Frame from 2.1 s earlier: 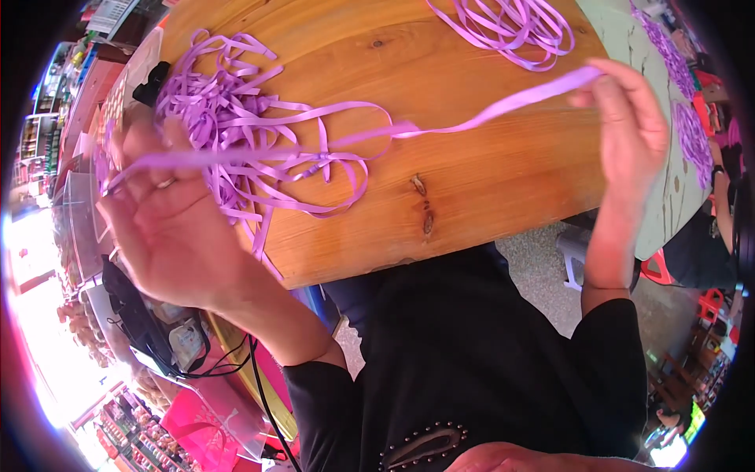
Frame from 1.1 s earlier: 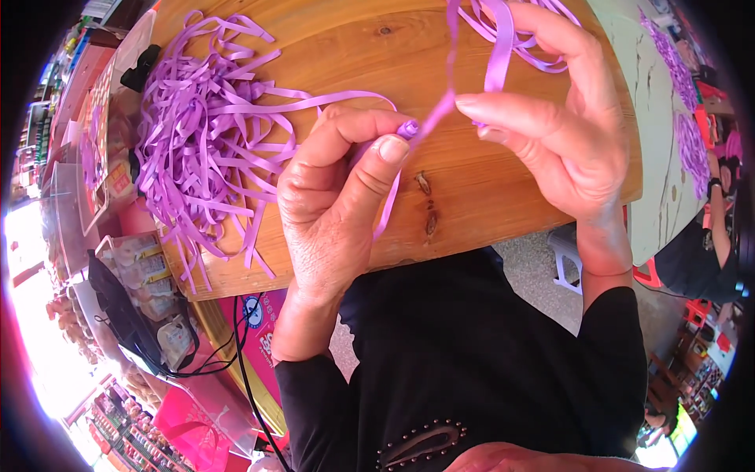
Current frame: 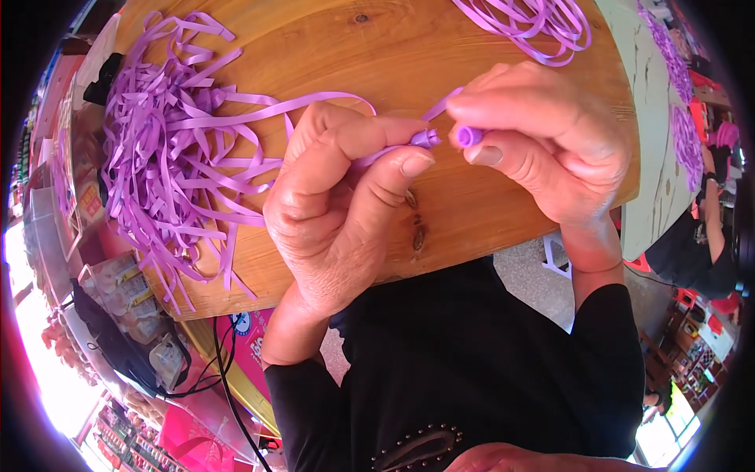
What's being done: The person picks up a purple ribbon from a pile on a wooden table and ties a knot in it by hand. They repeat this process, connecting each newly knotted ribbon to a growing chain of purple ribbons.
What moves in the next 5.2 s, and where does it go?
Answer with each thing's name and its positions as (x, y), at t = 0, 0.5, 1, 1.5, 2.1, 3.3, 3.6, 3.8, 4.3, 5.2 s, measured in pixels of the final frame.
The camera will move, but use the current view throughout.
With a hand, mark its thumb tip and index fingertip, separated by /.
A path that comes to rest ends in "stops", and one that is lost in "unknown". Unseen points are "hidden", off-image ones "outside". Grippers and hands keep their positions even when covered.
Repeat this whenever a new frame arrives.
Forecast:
purple ribbon with clasp: (434, 124) (438, 132) (437, 141) (439, 144) (436, 147) (440, 115) (524, 42) (596, 84) hidden hidden
left hand: (416, 157)/(408, 127) (415, 154)/(415, 130) (419, 158)/(413, 142) (424, 163)/(418, 143) (418, 162)/(415, 148) (423, 151)/(390, 96) (390, 139)/(372, 107) (409, 140)/(411, 121) (449, 187)/(453, 156) (365, 135)/(303, 84)
right hand: (472, 156)/(462, 116) (459, 147)/(455, 117) (455, 154)/(455, 130) (456, 153)/(455, 131) (452, 156)/(450, 134) (476, 127)/(468, 101) (636, 42)/(626, 16) unknown

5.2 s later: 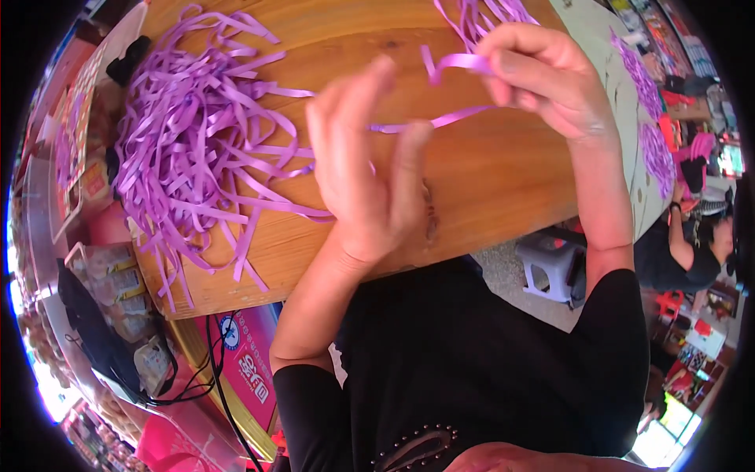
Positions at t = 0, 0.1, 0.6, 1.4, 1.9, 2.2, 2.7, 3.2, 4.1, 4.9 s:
purple ribbon with clasp: (448, 118) (450, 130) (474, 83) (547, 96) (515, 104) (495, 109) (504, 107) (487, 118) (478, 104) (474, 118)
left hand: (419, 120)/(393, 72) (409, 105)/(377, 62) (424, 140)/(426, 136) (523, 92)/(524, 79) (492, 125)/(494, 111) (464, 118)/(468, 75) (487, 122)/(486, 109) (488, 128)/(492, 117) (477, 122)/(476, 103) (474, 127)/(477, 119)
right hand: (504, 48)/(477, 49) (500, 59)/(462, 45) (592, 31)/outside (538, 104)/(545, 41) (540, 108)/(529, 67) (527, 112)/(526, 90) (534, 115)/(532, 89) (508, 133)/(510, 104) (492, 135)/(483, 108) (487, 135)/(482, 111)

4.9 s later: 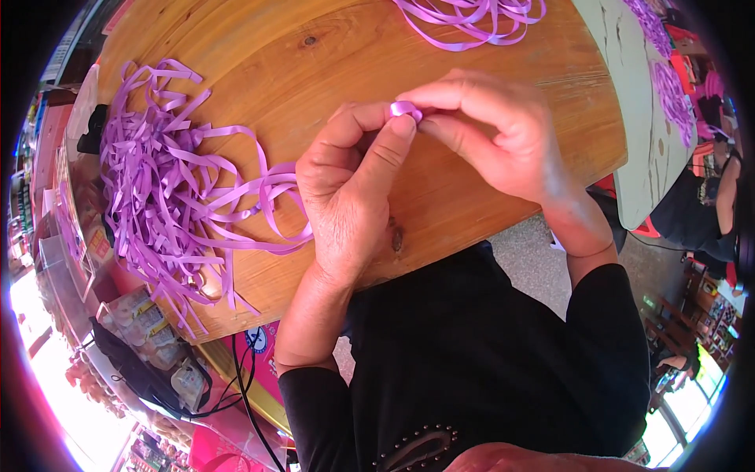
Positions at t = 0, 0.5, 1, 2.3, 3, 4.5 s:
purple ribbon with clasp: (403, 111) (377, 99) (383, 104) (384, 97) (385, 97) (375, 95)
left hand: (405, 123)/(408, 111) (381, 107)/(388, 98) (381, 109)/(381, 99) (390, 101)/(387, 102) (393, 107)/(386, 99) (366, 96)/(374, 94)
right hand: (429, 126)/(412, 99) (433, 98)/(417, 70) (415, 118)/(415, 107) (400, 89)/(376, 80) (416, 100)/(411, 93) (401, 90)/(381, 79)

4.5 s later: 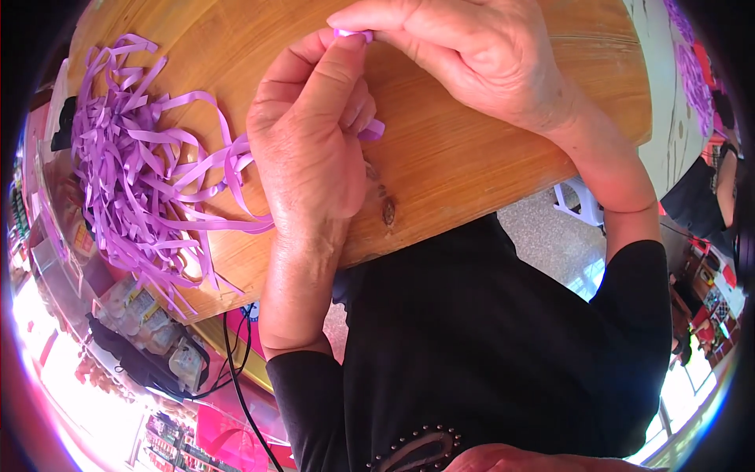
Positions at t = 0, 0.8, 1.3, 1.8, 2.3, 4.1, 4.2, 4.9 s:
purple ribbon with clasp: (355, 34) (354, 33) (384, 32) (373, 31) (397, 32) (402, 41) (397, 45) (192, 249)
left hand: (343, 37)/(356, 34) (343, 38)/(357, 36) (344, 53)/(355, 24) (346, 51)/(363, 26) (391, 58)/(394, 29) (367, 58)/(360, 53) (370, 62)/(363, 56) unknown
right hand: (392, 26)/(361, 11) (410, 40)/(405, 9) (411, 23)/(402, 18) (423, 35)/outside (434, 32)/(425, 17) (433, 52)/outside (443, 51)/outside (381, 199)/(346, 187)

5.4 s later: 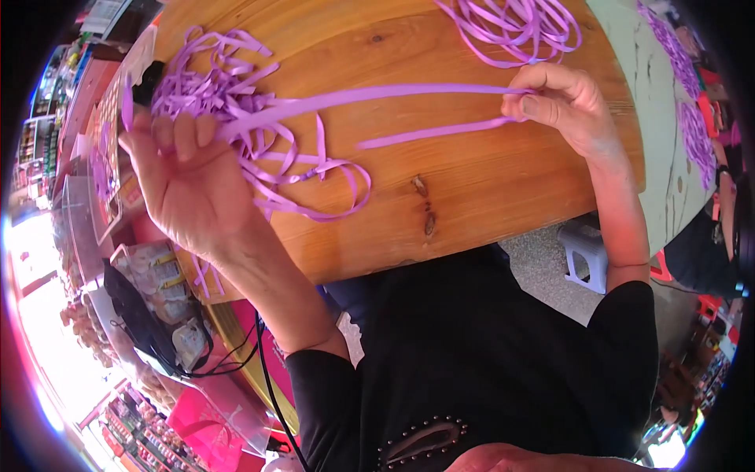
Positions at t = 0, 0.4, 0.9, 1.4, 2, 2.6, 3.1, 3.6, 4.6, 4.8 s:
purple ribbon with clasp: (354, 96) (403, 120) (498, 102) (469, 112) (479, 105) (435, 93) (495, 105) (484, 107) (467, 90) (467, 90)
left hand: (119, 146)/(132, 121) (181, 122)/(149, 135) (477, 108)/(475, 88) (437, 128)/(438, 118) (483, 125)/(474, 97) (367, 119)/(366, 90) (476, 116)/(477, 104) (466, 114)/(468, 102) (461, 110)/(461, 96) (468, 113)/(467, 97)
right hand: (523, 104)/(512, 99) (519, 98)/(497, 73) (507, 111)/(505, 72) (509, 107)/(510, 93) (500, 112)/(500, 94) (508, 104)/(501, 96) (516, 108)/(507, 83) (509, 132)/(503, 91) (483, 110)/(465, 90) (482, 108)/(470, 88)

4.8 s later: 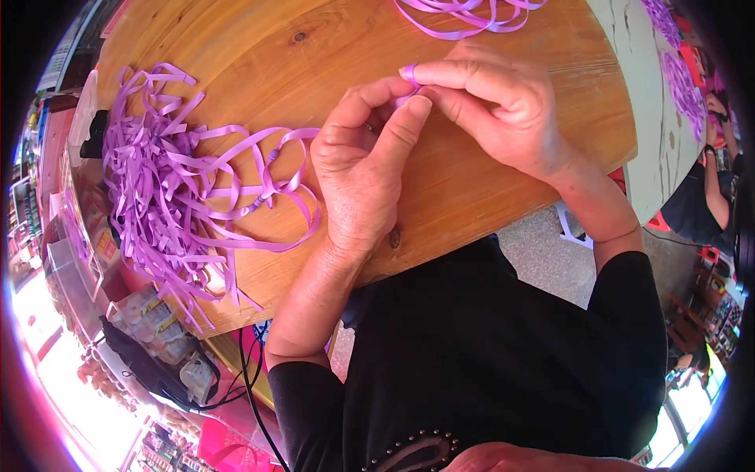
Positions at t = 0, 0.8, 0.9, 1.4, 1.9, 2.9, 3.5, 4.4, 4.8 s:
purple ribbon with clasp: (409, 78) (416, 100) (416, 100) (292, 145) (399, 95) (404, 101) (431, 100) (427, 100) (420, 106)
left hand: (415, 105)/(411, 86) (419, 107)/(416, 94) (417, 107)/(414, 95) (411, 108)/(407, 98) (401, 98)/(399, 92) (385, 102)/(403, 87) (416, 112)/(421, 92) (410, 123)/(412, 101) (406, 122)/(404, 106)
right hand: (432, 95)/(412, 76) (434, 110)/(416, 84) (434, 110)/(417, 86) (449, 75)/(435, 70) (446, 96)/(444, 70) (445, 108)/(425, 81) (464, 98)/(461, 84) (456, 89)/(430, 38) (475, 103)/(453, 77)

